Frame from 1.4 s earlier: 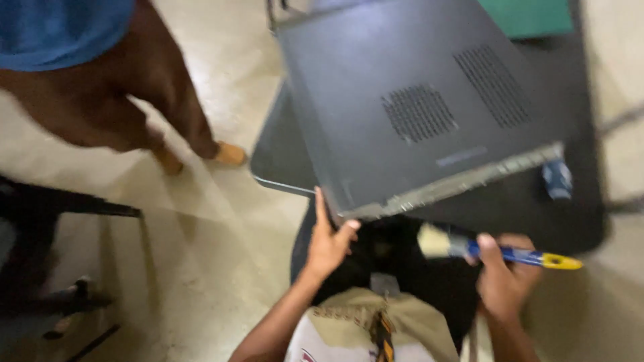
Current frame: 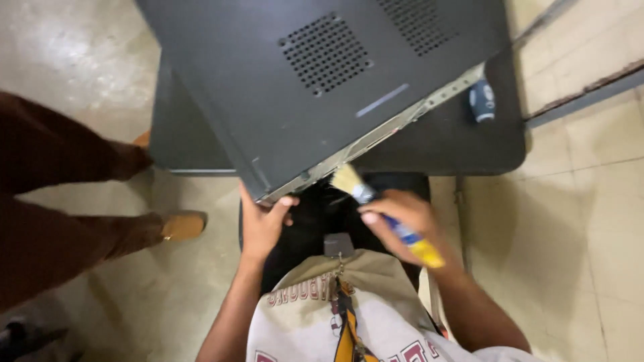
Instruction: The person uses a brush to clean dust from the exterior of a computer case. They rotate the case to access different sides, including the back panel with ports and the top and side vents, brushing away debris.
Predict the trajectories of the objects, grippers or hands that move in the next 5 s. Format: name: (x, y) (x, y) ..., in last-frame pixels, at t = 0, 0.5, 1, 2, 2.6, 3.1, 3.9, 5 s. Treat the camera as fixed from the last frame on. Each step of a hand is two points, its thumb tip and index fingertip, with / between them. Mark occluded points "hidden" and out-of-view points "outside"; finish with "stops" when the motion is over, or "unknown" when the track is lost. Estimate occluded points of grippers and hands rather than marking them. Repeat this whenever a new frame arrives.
paintbrush with blue and yellow handle: (386, 215) (491, 181) (396, 197) (357, 235) (376, 216) (383, 202) (395, 204) (381, 205)
left hand: (288, 198)/(247, 169) (286, 197)/(271, 182) (288, 193)/(250, 163) (291, 197)/(247, 163) stops
right hand: (372, 212)/(370, 211) (477, 165)/(459, 178) (380, 196)/(367, 200) (340, 229)/(338, 209) (360, 206)/(354, 200) (379, 188)/(371, 195) (379, 190)/(371, 194) (384, 190)/(361, 199)

